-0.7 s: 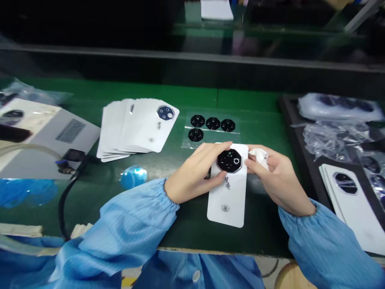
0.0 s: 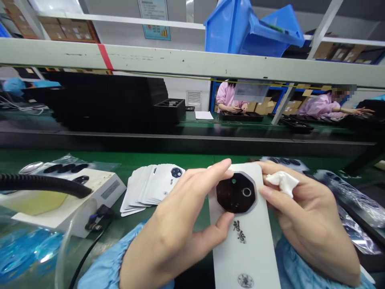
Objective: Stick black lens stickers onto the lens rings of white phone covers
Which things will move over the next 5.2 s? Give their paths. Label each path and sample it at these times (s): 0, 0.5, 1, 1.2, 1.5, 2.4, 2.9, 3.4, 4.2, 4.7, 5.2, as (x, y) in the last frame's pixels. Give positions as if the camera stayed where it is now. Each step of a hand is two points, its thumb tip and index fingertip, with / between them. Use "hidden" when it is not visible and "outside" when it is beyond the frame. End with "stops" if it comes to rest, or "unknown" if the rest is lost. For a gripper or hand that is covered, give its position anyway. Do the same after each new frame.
black lens sticker: (236, 193) (240, 192) (239, 193) (239, 194) (241, 196) (242, 198) (241, 197) (240, 198) (238, 196) (238, 194) (240, 192)
white wiping cloth: (282, 183) (284, 182) (280, 179) (282, 181) (287, 184) (291, 188) (286, 184) stops
left hand: (222, 210)/(232, 161) (226, 209)/(231, 157) (223, 213)/(226, 159) (223, 213)/(226, 159) (222, 215)/(229, 162) (223, 217)/(233, 164) (223, 216)/(224, 159) (223, 216)/(226, 161) (224, 208)/(229, 160) (223, 208)/(228, 162) (225, 205)/(225, 161)
right hand: (261, 183)/(252, 165) (262, 182)/(256, 164) (260, 180)/(250, 164) (260, 181)/(248, 167) (264, 187)/(253, 166) (266, 190)/(255, 168) (263, 187)/(252, 166) (264, 188)/(254, 165) (258, 191)/(250, 165) (258, 190)/(251, 165) (260, 188)/(253, 163)

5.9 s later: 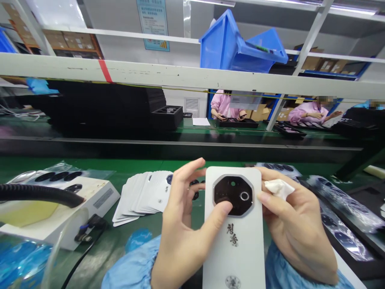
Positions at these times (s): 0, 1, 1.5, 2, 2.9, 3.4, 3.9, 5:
white phone cover: (233, 233) (222, 236) (224, 239) (230, 233) (259, 250) (315, 243) (311, 240) (311, 240)
black lens sticker: (233, 195) (223, 196) (224, 198) (228, 195) (255, 215) (301, 219) hidden (297, 217)
white phone cover: (158, 191) (158, 191) (158, 191) (158, 191) (158, 191) (158, 191) (158, 191) (215, 250)
white wiping cloth: (279, 189) (260, 202) (263, 203) (263, 197) (277, 222) hidden hidden hidden
blue protective film: (172, 180) (172, 180) (172, 180) (172, 180) (172, 180) (172, 180) (172, 180) (211, 225)
left hand: (223, 198)/(208, 164) (206, 188)/(199, 219) (205, 192)/(203, 219) (212, 194)/(226, 203) (249, 222)/(248, 233) (246, 230)/(243, 235) (210, 203)/(207, 200) (208, 257)/(202, 223)
right hand: (257, 187)/(251, 169) (234, 192)/(227, 198) (237, 193)/(236, 210) (238, 191)/(238, 202) (267, 214)/(266, 226) (311, 216)/(311, 215) unknown

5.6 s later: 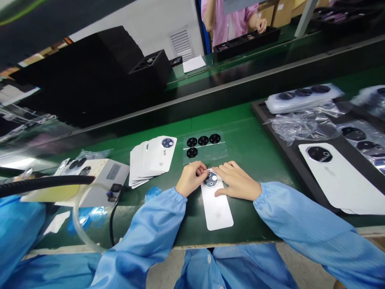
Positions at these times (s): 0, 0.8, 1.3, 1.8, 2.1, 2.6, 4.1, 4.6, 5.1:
white phone cover: (216, 200) (216, 200) (216, 200) (216, 200) (216, 200) (216, 200) outside outside outside
white wiping cloth: hidden hidden hidden hidden hidden (220, 169) hidden hidden (230, 163)
blue protective film: (210, 179) (211, 179) (212, 182) (154, 195) stops
left hand: (210, 169)/(207, 170) (210, 174)/(209, 173) (205, 187)/(209, 191) (149, 192)/(147, 194) (150, 195)/(147, 193) (171, 202)/(174, 199) outside outside outside
right hand: (214, 195)/(211, 170) (214, 195)/(212, 170) (214, 195)/(212, 169) (214, 193)/(211, 170) (213, 192)/(211, 171) (216, 169)/(215, 165) unknown

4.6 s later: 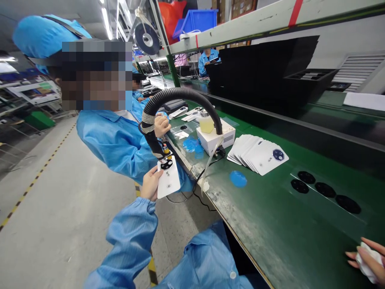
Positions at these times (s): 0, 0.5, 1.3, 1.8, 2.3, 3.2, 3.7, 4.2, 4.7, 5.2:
white phone cover: (168, 177) (174, 194) (327, 263) (323, 263) (324, 264) (322, 259) (326, 257) (334, 260) (333, 259) (323, 266)
white wiping cloth: hidden (370, 260) (375, 263) (348, 253) (345, 251) (344, 257) (370, 262) outside outside (349, 260)
left hand: (164, 165)/(166, 164) (173, 182)/(168, 173) (340, 247)/(333, 224) (326, 247)/(328, 218) (321, 247)/(328, 219) (323, 244)/(326, 215) (335, 241)/(323, 213) (340, 240)/(328, 214) (338, 242)/(330, 214) (327, 253)/(336, 225)

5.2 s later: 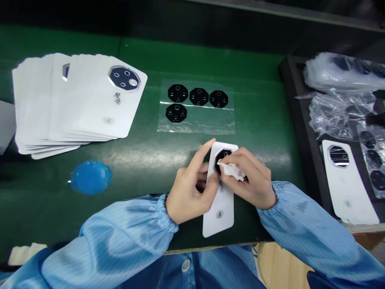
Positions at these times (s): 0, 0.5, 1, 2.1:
white wiping cloth: (232, 170) (232, 171) (265, 168) (240, 171)
left hand: (218, 178)/(215, 139) (216, 181)/(216, 140) (223, 171)/(214, 135) (222, 176)/(218, 140)
right hand: (226, 169)/(223, 167) (223, 169)/(223, 169) (252, 160)/(255, 160) (231, 167)/(229, 166)

